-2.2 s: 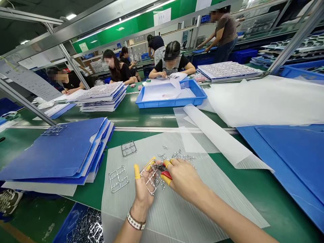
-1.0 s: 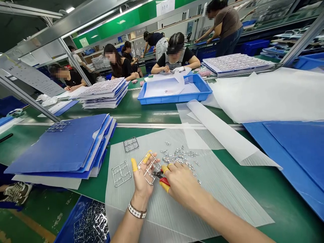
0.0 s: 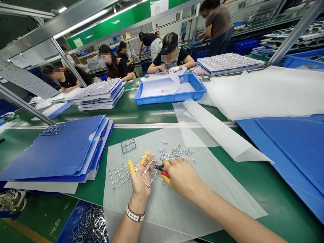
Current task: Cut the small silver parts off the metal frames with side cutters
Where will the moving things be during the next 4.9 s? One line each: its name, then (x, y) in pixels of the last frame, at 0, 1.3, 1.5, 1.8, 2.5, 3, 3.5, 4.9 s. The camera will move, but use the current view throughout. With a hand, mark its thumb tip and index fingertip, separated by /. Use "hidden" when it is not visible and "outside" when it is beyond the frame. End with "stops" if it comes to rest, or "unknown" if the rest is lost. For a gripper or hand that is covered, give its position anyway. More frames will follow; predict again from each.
red-handled side cutters: (164, 171) (186, 174) (182, 174) (180, 175) (182, 175) (182, 175) (163, 177) (160, 175)
silver metal frame: (119, 175) (119, 175) (119, 175) (119, 175) (120, 172) (117, 172) (108, 163) (148, 171)
right hand: (165, 172)/(167, 169) (183, 174)/(179, 170) (179, 176)/(176, 171) (176, 177)/(175, 171) (179, 177)/(177, 170) (177, 177)/(174, 169) (160, 180)/(157, 172) (160, 176)/(158, 168)

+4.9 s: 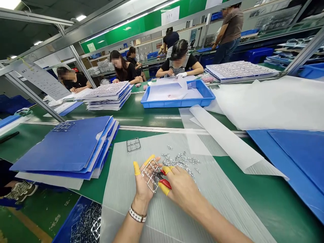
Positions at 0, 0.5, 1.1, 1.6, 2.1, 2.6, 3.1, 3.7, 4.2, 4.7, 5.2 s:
red-handled side cutters: (164, 180) (161, 181) (161, 180) (164, 174) (166, 174) (166, 177) (166, 180) (160, 183) (170, 167) (165, 174) (157, 185)
silver metal frame: (152, 175) (152, 175) (152, 176) (154, 177) (152, 176) (151, 174) (150, 172) (151, 173) (154, 172) (153, 162) (146, 173)
left hand: (136, 161)/(154, 157) (137, 162)/(155, 157) (138, 162)/(155, 158) (138, 162)/(158, 159) (135, 160)/(155, 157) (137, 159)/(154, 155) (134, 158)/(153, 154) (134, 160)/(152, 155) (153, 174)/(152, 158) (135, 166)/(141, 155) (131, 159)/(149, 156)
right hand: (163, 181)/(161, 172) (160, 181)/(160, 174) (162, 180)/(163, 172) (164, 175)/(167, 171) (167, 175)/(170, 172) (166, 179)/(170, 173) (167, 180)/(170, 177) (162, 183)/(164, 181) (162, 169)/(164, 171) (161, 175)/(157, 172) (157, 186)/(152, 178)

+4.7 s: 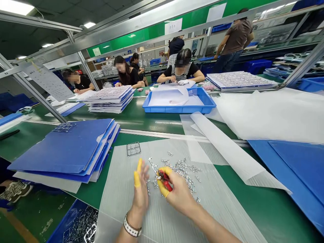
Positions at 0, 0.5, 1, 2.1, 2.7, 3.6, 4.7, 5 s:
red-handled side cutters: (166, 181) (157, 192) (158, 182) (158, 183) (159, 184) (163, 177) (166, 183) (176, 184)
silver metal frame: (154, 167) (146, 179) (151, 179) (150, 178) (150, 180) (151, 181) (145, 178) (122, 181)
left hand: (136, 170)/(142, 159) (131, 163)/(150, 160) (137, 165)/(154, 162) (138, 167)/(153, 162) (136, 166)/(153, 161) (136, 166)/(154, 162) (129, 164)/(148, 160) (108, 170)/(125, 164)
right hand: (161, 182)/(158, 178) (157, 193)/(153, 184) (157, 184)/(159, 177) (157, 185)/(159, 179) (159, 183)/(161, 177) (164, 178)/(167, 176) (168, 183)/(169, 182) (176, 185)/(176, 182)

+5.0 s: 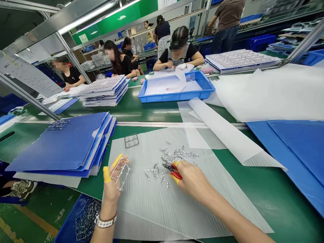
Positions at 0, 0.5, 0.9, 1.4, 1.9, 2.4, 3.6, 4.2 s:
red-handled side cutters: (174, 171) (185, 175) (184, 173) (187, 177) (189, 178) (197, 179) (158, 173) (158, 173)
silver metal frame: (132, 140) (132, 140) (132, 140) (134, 141) (134, 138) (120, 148) (151, 170) (151, 170)
left hand: (105, 165)/(122, 157) (66, 219)/(64, 216) unknown
right hand: (174, 172)/(174, 169) (182, 175)/(177, 165) (179, 174)/(176, 165) (185, 178)/(180, 168) (189, 178)/(181, 165) (193, 177)/(189, 167) (157, 173)/(160, 168) (159, 173)/(159, 166)

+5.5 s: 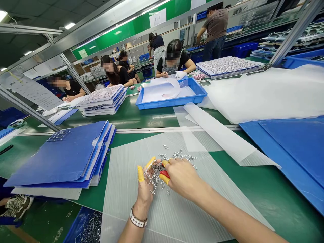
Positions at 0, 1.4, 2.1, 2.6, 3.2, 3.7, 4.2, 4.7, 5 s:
red-handled side cutters: (164, 173) (163, 172) (167, 175) (165, 176) (164, 178) (159, 182) (166, 165) (165, 170) (152, 199)
silver metal frame: (152, 177) (152, 177) (149, 175) (150, 174) (148, 172) (149, 173) (152, 166) (155, 160) (150, 170)
left hand: (140, 165)/(155, 159) (139, 164)/(155, 159) (134, 161)/(151, 156) (135, 162)/(151, 157) (132, 161)/(149, 155) (133, 162)/(149, 156) unknown
right hand: (162, 173)/(166, 169) (162, 173)/(163, 166) (167, 176)/(170, 171) (165, 178)/(169, 173) (164, 178)/(167, 175) (160, 183)/(163, 178) (160, 169)/(162, 170) (159, 171)/(157, 167) (154, 192)/(148, 190)

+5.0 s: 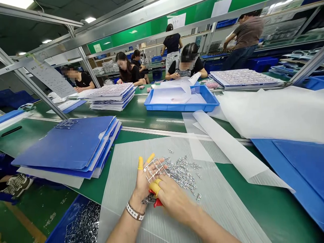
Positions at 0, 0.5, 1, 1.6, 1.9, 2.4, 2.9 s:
red-handled side cutters: (155, 200) (162, 180) (162, 180) (167, 177) (166, 174) (165, 173) (168, 177)
silver metal frame: (155, 171) (154, 175) (154, 175) (154, 176) stops
left hand: (142, 156)/(155, 154) (140, 160)/(158, 159) (141, 161)/(158, 158) (140, 161)/(157, 159) (141, 162)/(159, 160) (142, 162)/(159, 160) (138, 158)/(155, 156)
right hand: (157, 193)/(151, 191) (160, 180)/(162, 174) (162, 181)/(163, 173) (166, 177)/(168, 173) (166, 174)/(170, 172) (166, 174)/(170, 172) (169, 179)/(172, 175)

